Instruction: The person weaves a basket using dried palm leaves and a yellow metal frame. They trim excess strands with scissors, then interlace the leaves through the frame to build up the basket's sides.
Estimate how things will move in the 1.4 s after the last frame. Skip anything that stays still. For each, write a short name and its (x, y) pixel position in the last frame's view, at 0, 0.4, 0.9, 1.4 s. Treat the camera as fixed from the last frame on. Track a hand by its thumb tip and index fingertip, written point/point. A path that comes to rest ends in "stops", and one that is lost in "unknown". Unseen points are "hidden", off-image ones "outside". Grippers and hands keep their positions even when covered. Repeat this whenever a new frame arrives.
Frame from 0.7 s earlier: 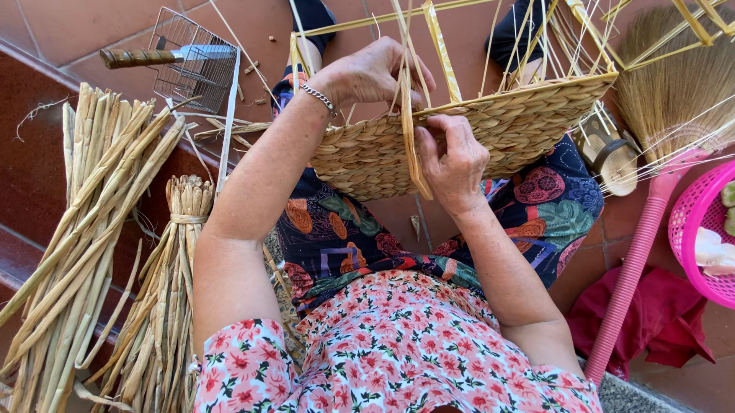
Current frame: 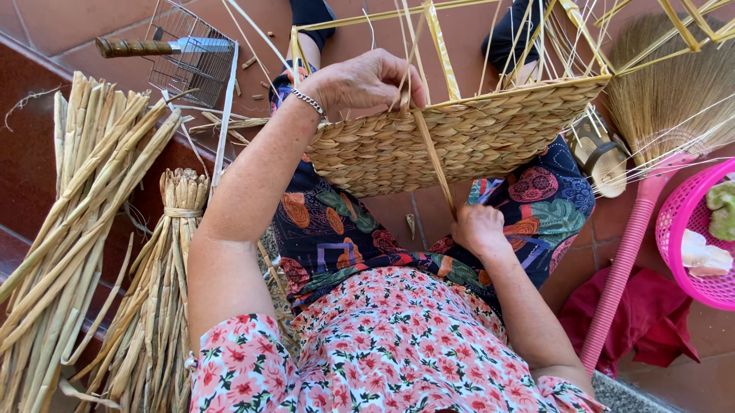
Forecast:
dried palm leaf strand: (434, 158) (424, 130) (438, 131) (451, 159)
left hand: (405, 104)/(420, 108) (403, 125)/(425, 90) (422, 90)/(418, 98) (412, 85)/(422, 84)
right hand: (452, 218)/(463, 212) (423, 156)/(440, 145) (455, 150)/(466, 152) (491, 203)/(490, 195)

